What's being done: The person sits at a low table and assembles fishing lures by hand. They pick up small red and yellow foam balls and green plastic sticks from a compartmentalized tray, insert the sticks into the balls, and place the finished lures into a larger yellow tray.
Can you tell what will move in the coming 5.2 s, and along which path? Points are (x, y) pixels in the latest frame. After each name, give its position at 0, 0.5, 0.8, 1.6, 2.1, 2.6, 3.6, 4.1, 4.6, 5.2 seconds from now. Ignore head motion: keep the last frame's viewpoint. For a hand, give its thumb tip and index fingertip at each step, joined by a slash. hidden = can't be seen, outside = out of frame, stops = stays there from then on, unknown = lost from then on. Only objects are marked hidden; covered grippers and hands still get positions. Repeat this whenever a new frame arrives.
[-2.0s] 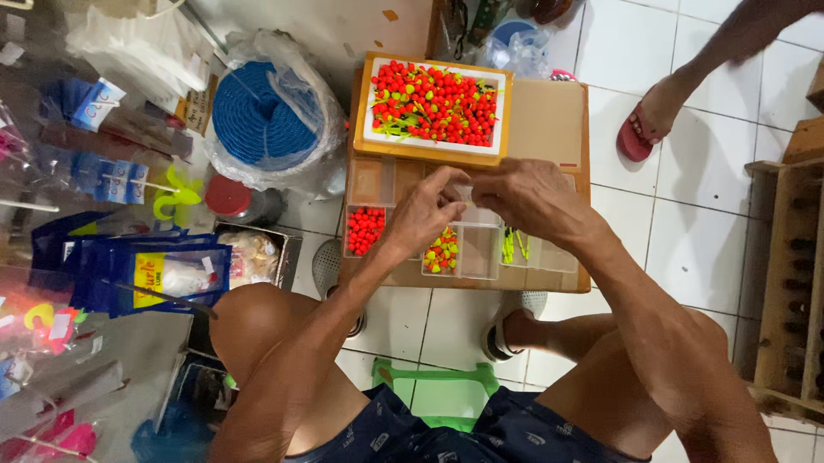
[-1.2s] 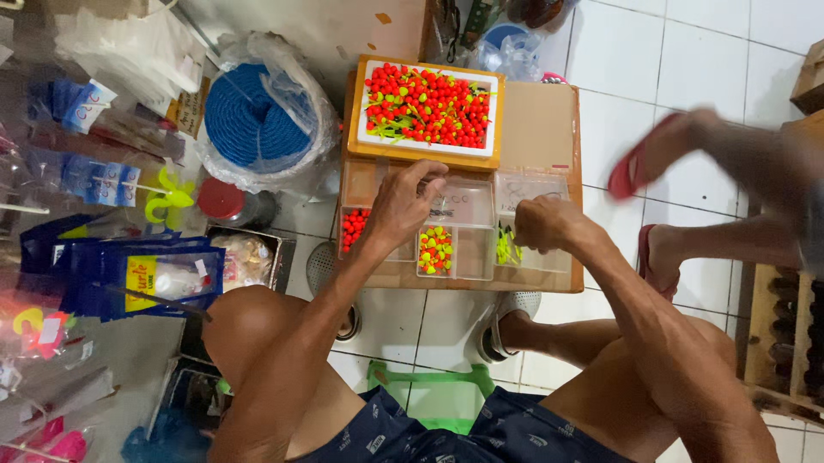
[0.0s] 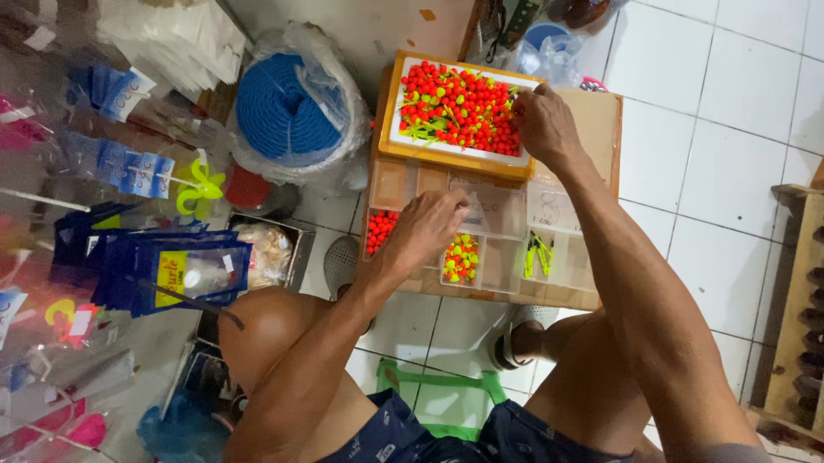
thin green stick float with black tip: hidden hidden hidden (451, 154) (449, 160) (474, 168) hidden hidden hidden hidden
pair of small red ball floats: hidden hidden hidden (459, 179) (447, 194) (457, 192) (470, 193) (453, 183) hidden hidden
left hand: (467, 212)/(464, 209) (465, 211)/(469, 212) (463, 200)/(470, 199) (457, 156)/(470, 148) (453, 162)/(462, 160) (461, 168)/(476, 166) (461, 158)/(486, 167) (445, 146)/(464, 148) (385, 111)/(397, 105) (400, 118)/(410, 111)
right hand: (518, 118)/(516, 112) (512, 118)/(507, 117) (518, 115)/(513, 113) (465, 174)/(462, 169) (457, 187)/(457, 174) (479, 186)/(479, 170) (539, 201)/(533, 200) (459, 186)/(448, 179) (394, 238)/(396, 237) (418, 228)/(410, 231)

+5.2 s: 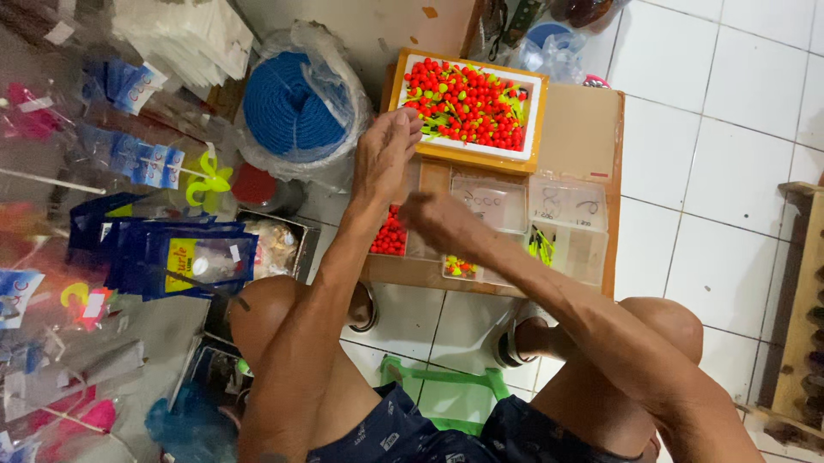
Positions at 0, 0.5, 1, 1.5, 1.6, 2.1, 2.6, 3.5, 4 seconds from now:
thin green stick float: hidden hidden hidden hidden hidden hidden hidden (416, 122) (440, 125)
left hand: (401, 112)/(412, 107) (407, 117)/(417, 110) (410, 124)/(426, 119) (416, 126)/(431, 122) (415, 128)/(431, 123) (464, 157)/(458, 118) (477, 197)/(473, 170) (479, 240)/(474, 243) (467, 241)/(468, 243)
right hand: (421, 223)/(412, 226) (508, 99)/(513, 85) (494, 81)/(495, 77) (506, 72)/(501, 72) (510, 64)/(507, 67) (474, 130)/(471, 130) (469, 186)/(463, 187) (426, 148)/(422, 141) (452, 128)/(447, 120)

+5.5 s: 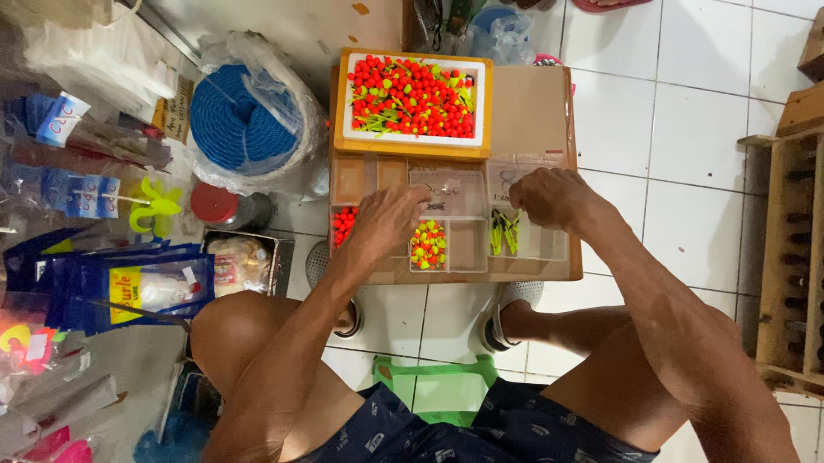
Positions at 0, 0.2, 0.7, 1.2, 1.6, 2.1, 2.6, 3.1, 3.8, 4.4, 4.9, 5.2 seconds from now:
red and yellow float with stem: hidden hidden hidden hidden hidden hidden hidden hidden hidden (399, 176) (456, 238) (456, 238)
small bunch of red ball floats: hidden hidden hidden hidden hidden hidden hidden (462, 107) (399, 152) (400, 185) (321, 146) (332, 151)
left hand: (420, 205)/(428, 207) (416, 198)/(422, 199) (417, 223)/(421, 212) (409, 222)/(411, 217) (414, 215)/(411, 218) (408, 218)/(403, 213) (397, 209)/(403, 211) (411, 182)/(423, 182) (390, 144)/(418, 136) (396, 150)/(411, 153) (306, 117)/(328, 123) (318, 123)/(341, 129)
right hand: (530, 201)/(520, 211) (537, 204)/(528, 209) (525, 233)/(524, 238) (515, 239)/(512, 252) (472, 135)/(465, 126) (452, 122)/(447, 105) (455, 119)/(453, 109) (461, 111)/(459, 103) (419, 185)/(405, 183) (418, 167)/(411, 165) (422, 158)/(414, 155) (385, 176)/(380, 172)

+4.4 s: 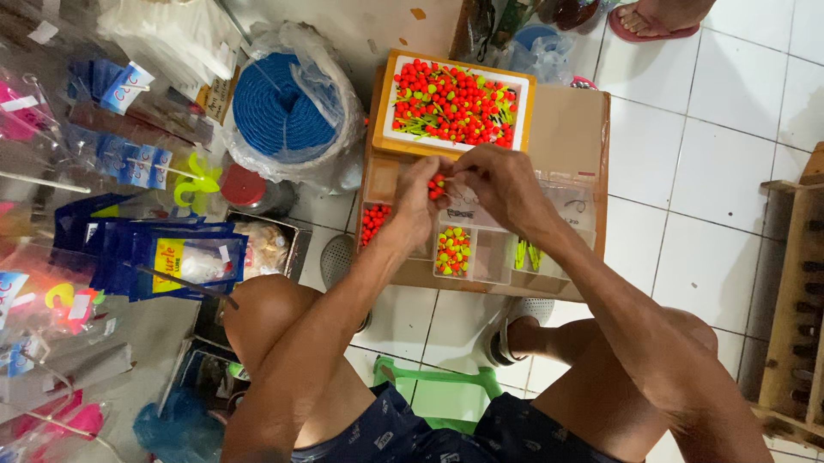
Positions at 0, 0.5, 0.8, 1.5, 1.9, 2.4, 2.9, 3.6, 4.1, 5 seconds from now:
red and yellow float with stem: (439, 181) (520, 248) stops
red and yellow float with stem: hidden hidden hidden hidden hidden hidden (479, 203) (476, 207) (490, 203) (505, 238)
small bunch of red ball floats: (435, 190) (368, 143) (378, 149) (389, 160) (407, 165) (436, 181) (461, 211) (460, 216) (462, 220) (452, 205)
left hand: (436, 156)/(450, 161) (357, 115)/(378, 123) (368, 121)/(389, 130) (379, 124)/(401, 132) (403, 130)/(421, 130) (433, 153)/(451, 148) (468, 178)/(490, 178) (472, 187)/(486, 174) (474, 203)/(491, 187) (455, 177)/(475, 174)
right hand: (460, 175)/(454, 173) (462, 167)/(455, 162) (422, 180)/(416, 175) (433, 182)/(425, 176) (432, 182)/(430, 180) (498, 241)/(502, 243) (501, 193)/(491, 187) (487, 207)/(477, 201) (499, 201)/(496, 202) (513, 240)/(505, 237)

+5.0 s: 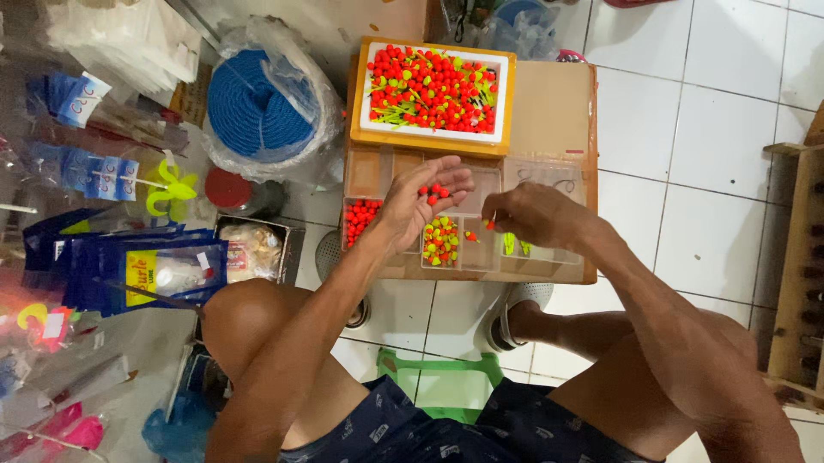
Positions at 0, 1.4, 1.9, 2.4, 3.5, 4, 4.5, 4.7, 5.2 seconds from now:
red and yellow float with stem: (489, 224) (484, 251) stops
small bunch of red ball floats: (434, 194) (436, 198) (424, 194) (414, 169) hidden hidden hidden hidden hidden
left hand: (435, 164)/(455, 160) (427, 153)/(467, 159) (399, 142)/(444, 140) (368, 119)/(411, 116) (322, 100)/(360, 89) (325, 101)/(358, 88) (331, 102)/(360, 90) stops
right hand: (499, 226)/(491, 223) (435, 203)/(430, 195) (422, 202)/(411, 188) (408, 183)/(412, 167) (388, 230)/(371, 237) (384, 223)/(357, 230) (378, 230)/(378, 230) (379, 233)/(375, 236) (444, 116)/(441, 99)

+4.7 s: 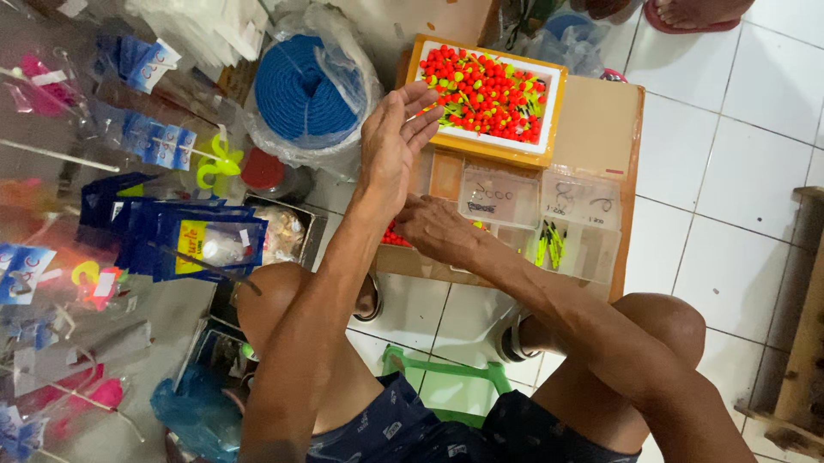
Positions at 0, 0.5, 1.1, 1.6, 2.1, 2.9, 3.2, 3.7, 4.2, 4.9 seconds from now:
handful of red and yellow floats: hidden hidden (502, 114) (477, 153) (481, 180) (481, 188) (441, 166) (418, 150) (446, 181) (425, 153)
small red ball float: hidden hidden hidden hidden hidden hidden hidden (417, 130) (436, 140) (467, 156)
left hand: (394, 94)/(422, 87) (393, 93)/(417, 83) (411, 96)/(431, 89) (443, 126)/(474, 131) (472, 143)/(499, 151) (484, 159)/(503, 149) (438, 125)/(457, 122) (410, 108)/(438, 112) (469, 138)/(479, 128) (408, 108)/(439, 103)
right hand: (411, 230)/(407, 232) (490, 122)/(490, 104) (503, 114)/(501, 106) (466, 165)/(458, 154) (500, 162)/(486, 154) (503, 179)/(497, 176) (487, 186)/(479, 173) (441, 203)/(437, 203) (463, 153)/(453, 146) (468, 160)/(466, 155)

